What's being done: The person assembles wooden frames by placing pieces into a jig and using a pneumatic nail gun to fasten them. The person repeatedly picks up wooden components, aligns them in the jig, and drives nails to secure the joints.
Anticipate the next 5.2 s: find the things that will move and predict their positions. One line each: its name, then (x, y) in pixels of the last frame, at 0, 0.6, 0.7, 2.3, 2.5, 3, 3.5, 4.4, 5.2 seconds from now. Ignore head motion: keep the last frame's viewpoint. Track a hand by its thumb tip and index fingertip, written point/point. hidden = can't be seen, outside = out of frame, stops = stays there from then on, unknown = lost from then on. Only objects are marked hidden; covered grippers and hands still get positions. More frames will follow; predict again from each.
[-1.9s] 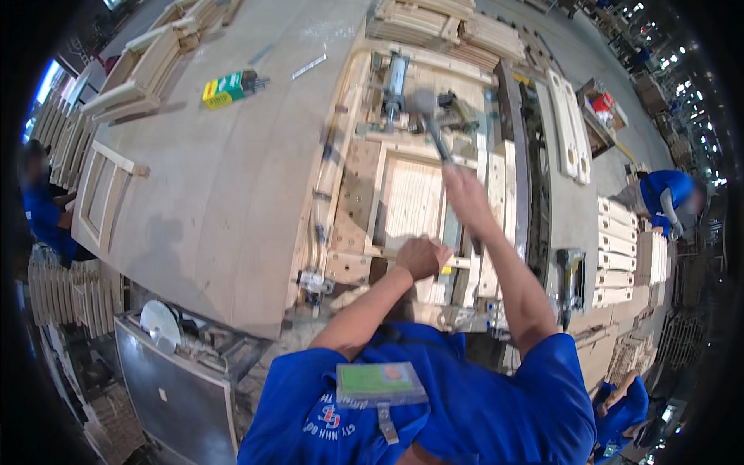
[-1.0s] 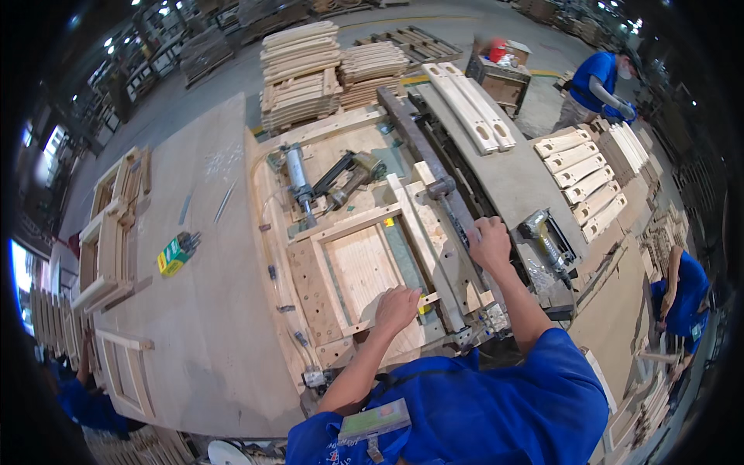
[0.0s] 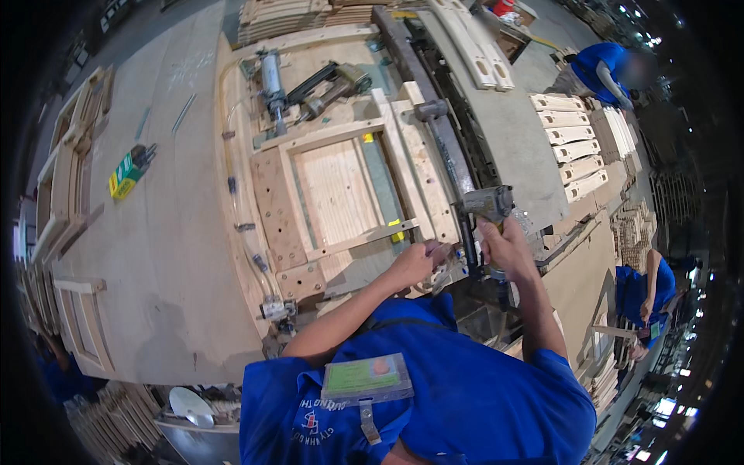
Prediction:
pneumatic nail gun with air hose: (488, 219) (446, 236) (445, 235) (349, 129) (313, 135) (310, 134) (343, 221) (340, 224) (480, 179)
left hand: (445, 247)/(441, 257) (441, 249)/(437, 265) (442, 250)/(438, 266) (364, 144)/(368, 150) (331, 149)/(337, 146) (331, 143)/(338, 145) (374, 224)/(381, 222) (368, 229)/(379, 229) (272, 275)/(273, 269)
right hand: (479, 217)/(477, 217) (435, 239)/(443, 225) (436, 239)/(443, 225) (346, 139)/(347, 127) (316, 145)/(307, 130) (312, 146)/(304, 129) (346, 236)/(328, 221) (342, 242)/(325, 227) (475, 195)/(473, 177)

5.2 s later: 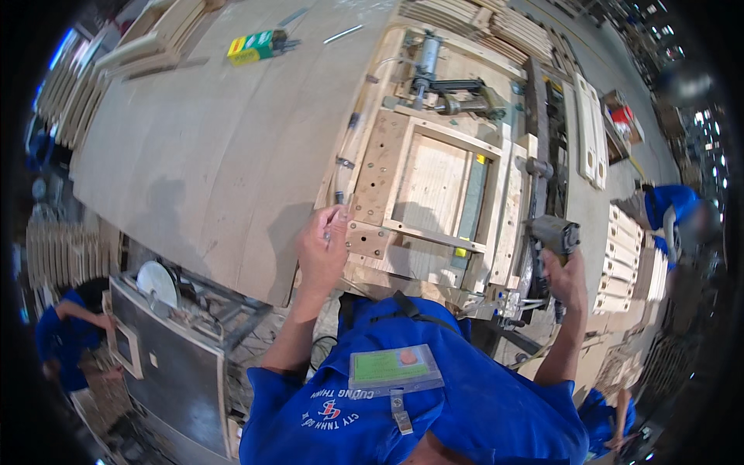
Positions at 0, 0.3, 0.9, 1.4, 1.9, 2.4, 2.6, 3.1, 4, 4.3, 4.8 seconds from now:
pneumatic nail gun with air hose: (553, 244) (588, 268) (582, 273) stops
light wooden frame: (445, 189) (445, 189) (444, 187) (449, 187) (487, 178) (209, 180) (140, 176) hidden hidden hidden hidden
light wooden frame: hidden hidden hidden hidden hidden hidden hidden (509, 444) (494, 441) (522, 449) (596, 413)
left hand: (351, 220)/(351, 215) (393, 251)/(386, 247) (433, 244)/(428, 231) (438, 246)/(434, 229) (481, 259)/(480, 234) (247, 209)/(233, 199) (163, 179)/(151, 177) (364, 148)/(361, 137) (541, 322)/(541, 313) (545, 343)/(547, 337) (509, 378)/(534, 370)
right hand: (543, 255)/(547, 240) (581, 269)/(595, 255) (500, 316)/(499, 308) (506, 313)/(505, 307) (531, 313)/(530, 306) (477, 277)/(476, 270) (463, 279)/(463, 270) (445, 329)/(453, 316) (505, 427)/(510, 425) (523, 437)/(525, 440) (574, 376)/(578, 380)

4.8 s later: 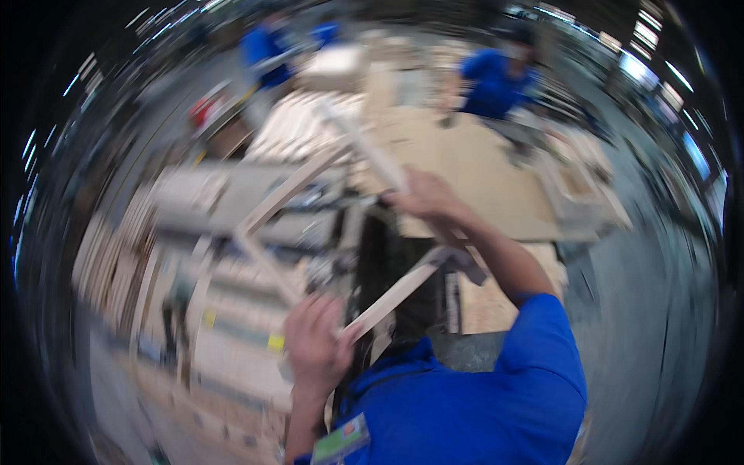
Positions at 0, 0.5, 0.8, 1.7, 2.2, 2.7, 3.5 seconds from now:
metal hammer: (245, 253) (245, 253) (245, 253) (245, 253) (245, 253) (245, 253) (178, 286)
light wooden frame: (349, 232) (214, 351) (204, 351) (207, 362) (201, 372) (212, 358) (212, 367)
left hand: (353, 327)/(336, 305) (298, 348)/(284, 344) (273, 354)/(265, 356) (278, 379)/(266, 378) (253, 365)/(252, 365) (256, 349)/(264, 355) (257, 349)/(264, 357)
right hand: (385, 199)/(399, 181) (245, 271)/(252, 246) (230, 297)/(235, 271) (282, 362)/(274, 355) (286, 347)/(270, 339) (307, 258)/(294, 242) (196, 297)/(205, 301)

